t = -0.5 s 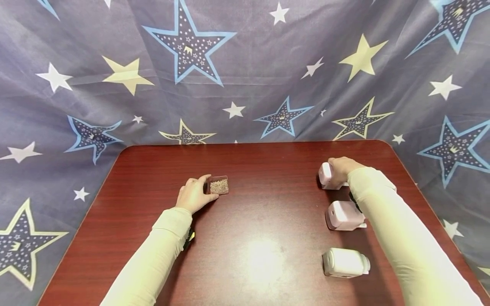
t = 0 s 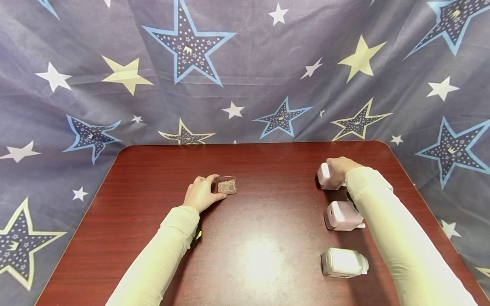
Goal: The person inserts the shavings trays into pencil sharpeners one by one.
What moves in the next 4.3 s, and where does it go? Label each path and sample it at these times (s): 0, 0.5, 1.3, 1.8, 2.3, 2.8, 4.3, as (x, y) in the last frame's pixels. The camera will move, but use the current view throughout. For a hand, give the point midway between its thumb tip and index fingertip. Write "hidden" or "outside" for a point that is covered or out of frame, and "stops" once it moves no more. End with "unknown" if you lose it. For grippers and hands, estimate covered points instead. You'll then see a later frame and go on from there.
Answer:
clear tray of pencil shavings: (226, 185) (231, 184) (245, 183) (253, 183) (263, 183) (273, 184) (294, 184)
left hand: (217, 184) (222, 183) (236, 181) (244, 182) (254, 182) (264, 182) (284, 183)

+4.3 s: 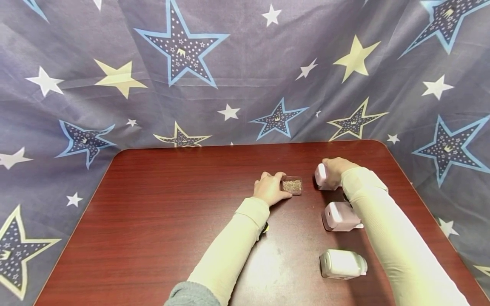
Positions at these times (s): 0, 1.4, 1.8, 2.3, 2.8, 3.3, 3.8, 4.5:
clear tray of pencil shavings: (292, 185) (306, 182) (309, 181) (309, 182) (311, 181) (314, 181) (314, 181) hidden
left hand: (281, 185) (295, 181) (299, 181) (299, 181) (301, 180) (307, 180) (308, 179) (312, 180)

